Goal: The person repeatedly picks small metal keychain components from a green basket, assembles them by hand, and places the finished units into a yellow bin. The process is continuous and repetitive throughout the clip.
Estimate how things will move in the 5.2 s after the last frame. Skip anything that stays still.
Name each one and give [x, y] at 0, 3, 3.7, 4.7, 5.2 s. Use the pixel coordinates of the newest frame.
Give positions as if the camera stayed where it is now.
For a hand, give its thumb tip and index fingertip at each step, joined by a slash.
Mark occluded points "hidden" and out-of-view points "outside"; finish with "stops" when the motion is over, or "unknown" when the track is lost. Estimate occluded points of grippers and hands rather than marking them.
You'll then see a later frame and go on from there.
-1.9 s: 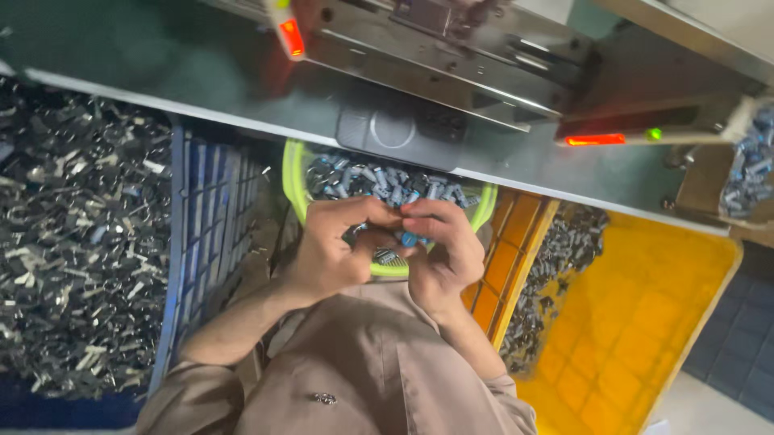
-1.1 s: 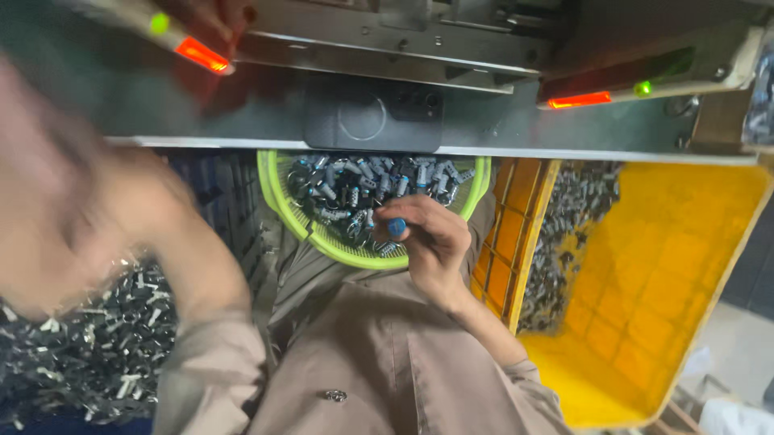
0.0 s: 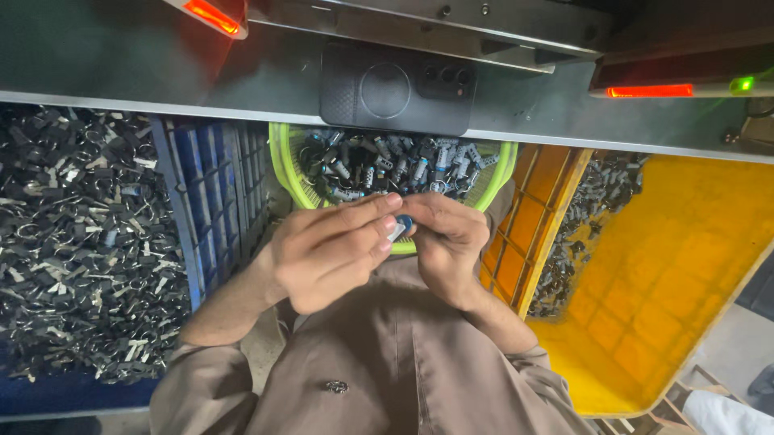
blue-grey cylindrical part: hidden hidden [447, 194] [467, 183] hidden
metal ring clip: hidden hidden [417, 191] [386, 202] [143, 222]
left hand: [375, 245]/[374, 236] [156, 14]/[112, 38] [418, 193]/[419, 184] [386, 202]/[389, 194] [207, 218]/[186, 197]
right hand: [421, 224]/[401, 209] [425, 170]/[414, 143] [433, 206]/[446, 182] [465, 182]/[476, 174] unknown

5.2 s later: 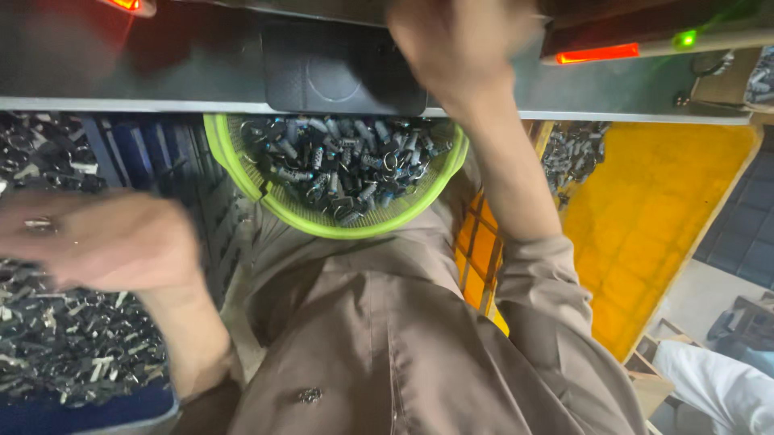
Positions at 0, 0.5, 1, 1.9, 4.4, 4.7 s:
left hand: [123, 214]/[93, 191] [394, 153]/[396, 139] [380, 182]/[373, 174] [303, 206]/[316, 224] outside outside

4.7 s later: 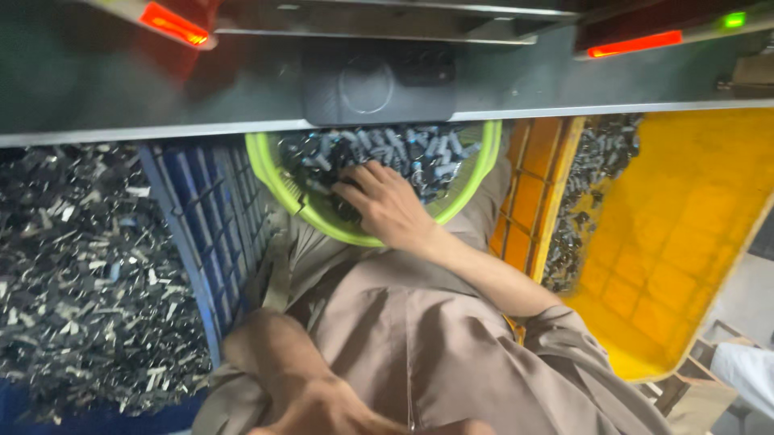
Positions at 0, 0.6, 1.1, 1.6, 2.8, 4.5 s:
blue-grey cylindrical part: hidden hidden [406, 190] [458, 101] hidden hidden
metal ring clip: hidden hidden [380, 195] [341, 202] hidden hidden
left hand: outside [419, 313]/[405, 265] [395, 198]/[389, 187] [348, 198]/[349, 191] [372, 202]/[366, 191] [374, 181]/[376, 178]
right hand: [362, 212]/[336, 186] [401, 192]/[395, 187] [410, 195]/[429, 181] [450, 106]/[483, 89] [399, 188]/[418, 168] [464, 65]/[450, 54]

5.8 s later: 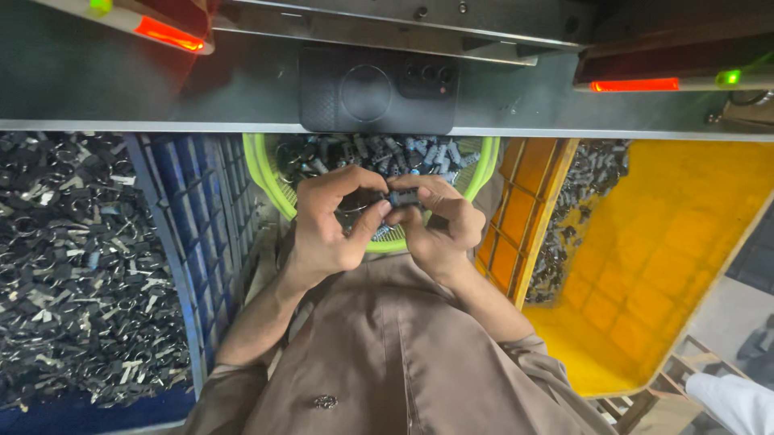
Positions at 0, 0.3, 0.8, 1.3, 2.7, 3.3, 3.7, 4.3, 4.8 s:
blue-grey cylindrical part: [404, 197] [412, 182] outside outside hidden hidden hidden hidden hidden
blue-grey cylindrical part: hidden hidden hidden [364, 183] outside hidden hidden hidden hidden
blue-grey cylindrical part: hidden hidden hidden hidden hidden [406, 198] [425, 176] outside outside
metal ring clip: [360, 207] [373, 218] hidden hidden hidden hidden hidden hidden hidden
metal ring clip: hidden hidden hidden hidden hidden [384, 200] [380, 225] hidden hidden
left hand: [385, 204]/[380, 194] [357, 223]/[348, 212] [353, 217]/[348, 221] [348, 214]/[340, 207] [376, 213]/[367, 208] [385, 209]/[383, 198] [366, 218]/[361, 208] [313, 203]/[341, 208] [354, 203]/[352, 195]
right hand: [407, 194]/[428, 192] [409, 200]/[421, 166] outside [367, 189]/[368, 161] [482, 21]/outside [416, 192]/[427, 186] [421, 181]/[438, 165] outside [376, 179]/[378, 161]

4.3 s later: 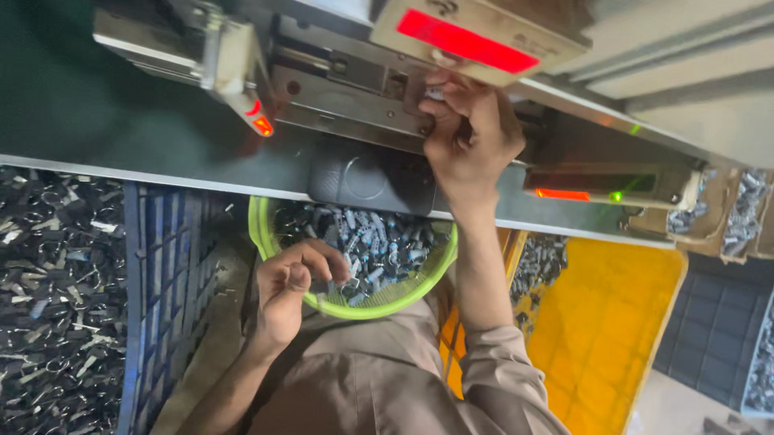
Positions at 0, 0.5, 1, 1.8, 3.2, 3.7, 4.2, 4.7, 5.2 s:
blue-grey cylindrical part: hidden [371, 250] [369, 256] [429, 87] hidden hidden hidden hidden hidden
blue-grey cylindrical part: hidden hidden hidden hidden hidden [405, 279] [403, 272] [423, 244] [437, 94]
metal ring clip: hidden hidden hidden hidden hidden hidden [390, 284] [326, 276] [300, 287]
left hand: [307, 267]/[328, 274] [344, 270]/[341, 263] [352, 273]/[348, 257] [400, 219]/[400, 165] [343, 242]/[350, 244] [386, 290]/[388, 277] [394, 291]/[388, 283] [312, 273]/[319, 269] [317, 286]/[322, 284]
right hand: [451, 88]/[446, 80] [360, 251]/[364, 236] [376, 252]/[392, 242] [445, 98]/[451, 90] [417, 275]/[407, 257] [410, 277]/[419, 272] [412, 269]/[421, 265] [425, 243]/[444, 236] [444, 91]/[446, 95]

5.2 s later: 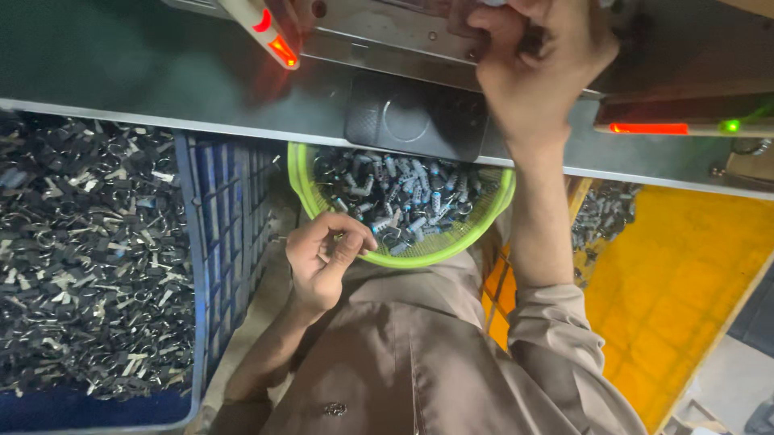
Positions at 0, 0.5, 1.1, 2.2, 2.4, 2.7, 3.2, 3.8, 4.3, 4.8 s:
left hand: [356, 233]/[362, 232] [358, 227]/[365, 225] [407, 230]/[404, 216] [421, 227]/[432, 212] [449, 219]/[458, 206] [477, 202]/[477, 196] [450, 237]/[456, 216] [430, 249]/[424, 236] [409, 242]/[405, 233] [454, 223]/[442, 199]
right hand: outside/[505, 3] [421, 208]/[427, 177] [427, 223]/[452, 214] unknown

